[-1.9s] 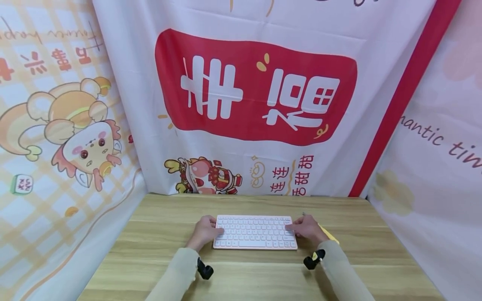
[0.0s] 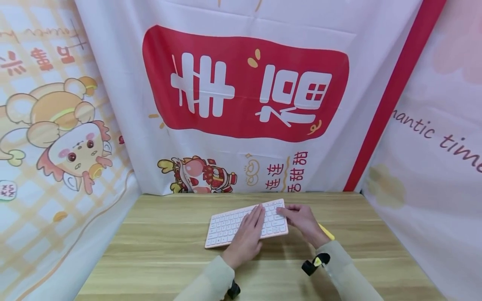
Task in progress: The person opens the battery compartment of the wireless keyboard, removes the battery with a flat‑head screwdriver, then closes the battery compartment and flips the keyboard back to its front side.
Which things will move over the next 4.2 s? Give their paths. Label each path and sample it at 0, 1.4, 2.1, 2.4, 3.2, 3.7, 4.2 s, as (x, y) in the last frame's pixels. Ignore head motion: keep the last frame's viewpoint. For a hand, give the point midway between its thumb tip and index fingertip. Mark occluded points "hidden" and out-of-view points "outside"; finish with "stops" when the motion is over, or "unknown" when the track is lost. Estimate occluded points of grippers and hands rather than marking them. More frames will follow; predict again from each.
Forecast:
pink wireless keyboard: (246, 223) (222, 208) (235, 212) (245, 218) (246, 232) (246, 235) (246, 235)
small pink battery cover: hidden hidden hidden (277, 202) (274, 215) (273, 219) (273, 219)
left hand: (258, 223) (212, 195) (203, 201) (203, 209) (206, 229) (209, 232) (208, 233)
right hand: (275, 208) (256, 228) (266, 220) (278, 214) (278, 224) stops

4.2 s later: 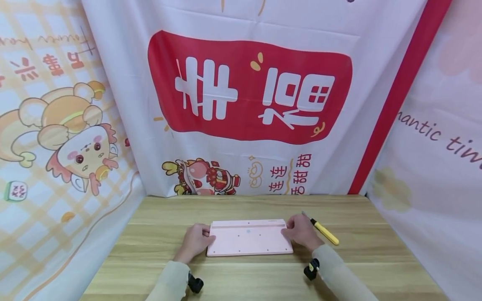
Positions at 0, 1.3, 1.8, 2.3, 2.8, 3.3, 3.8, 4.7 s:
small pink battery cover: (276, 222) (273, 223) (272, 223) (272, 222) (271, 222) (273, 222) (271, 218) (268, 214)
right hand: (280, 230) (268, 223) (269, 223) (270, 223) (270, 223) (270, 221) (270, 218) (265, 214)

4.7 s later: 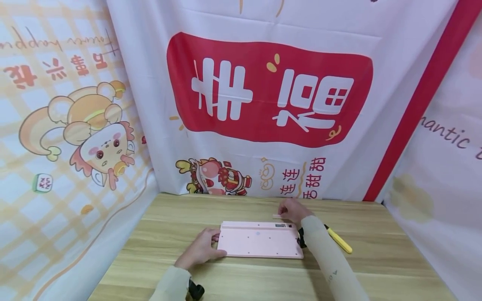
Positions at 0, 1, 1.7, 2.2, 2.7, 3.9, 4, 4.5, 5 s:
yellow-handled flat-head screwdriver: (334, 235) (334, 235) (333, 236) (332, 233) (333, 229) (304, 221) (304, 222) (298, 216) (290, 217)
right hand: (276, 216) (306, 210) (330, 235) (327, 236) (328, 231) (299, 222) (299, 222) (294, 220) (286, 218)

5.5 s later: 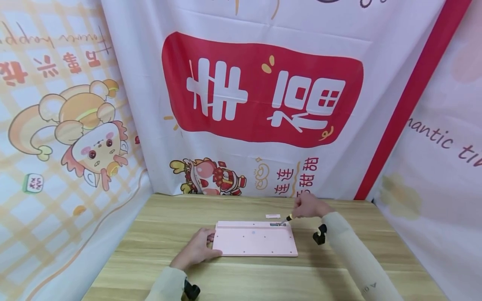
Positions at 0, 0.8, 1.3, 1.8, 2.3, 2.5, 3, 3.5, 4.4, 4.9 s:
yellow-handled flat-head screwdriver: (292, 216) (304, 223) (320, 224) (326, 227) (325, 233) (325, 234) (328, 236) (333, 238) stops
right hand: (291, 215) (300, 222) (315, 225) (323, 230) (322, 236) (321, 237) (321, 236) (316, 227) (276, 224) (274, 226)

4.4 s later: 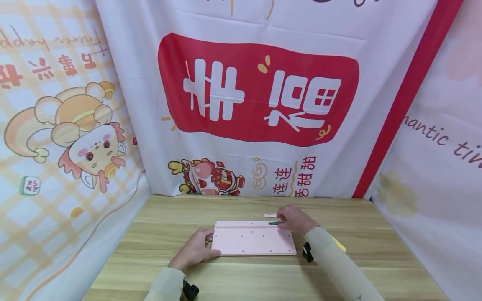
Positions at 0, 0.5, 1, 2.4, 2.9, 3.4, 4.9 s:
small green battery: (273, 223) (274, 223) (273, 221) (268, 210) stops
right hand: (275, 224) (272, 225) (273, 222) (268, 211) (269, 209) (271, 214) (274, 214)

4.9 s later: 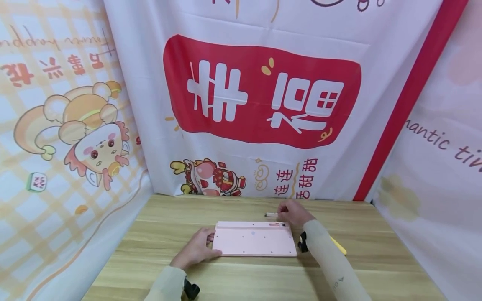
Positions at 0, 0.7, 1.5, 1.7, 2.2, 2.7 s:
small pink battery cover: (273, 215) (276, 219) (277, 224) stops

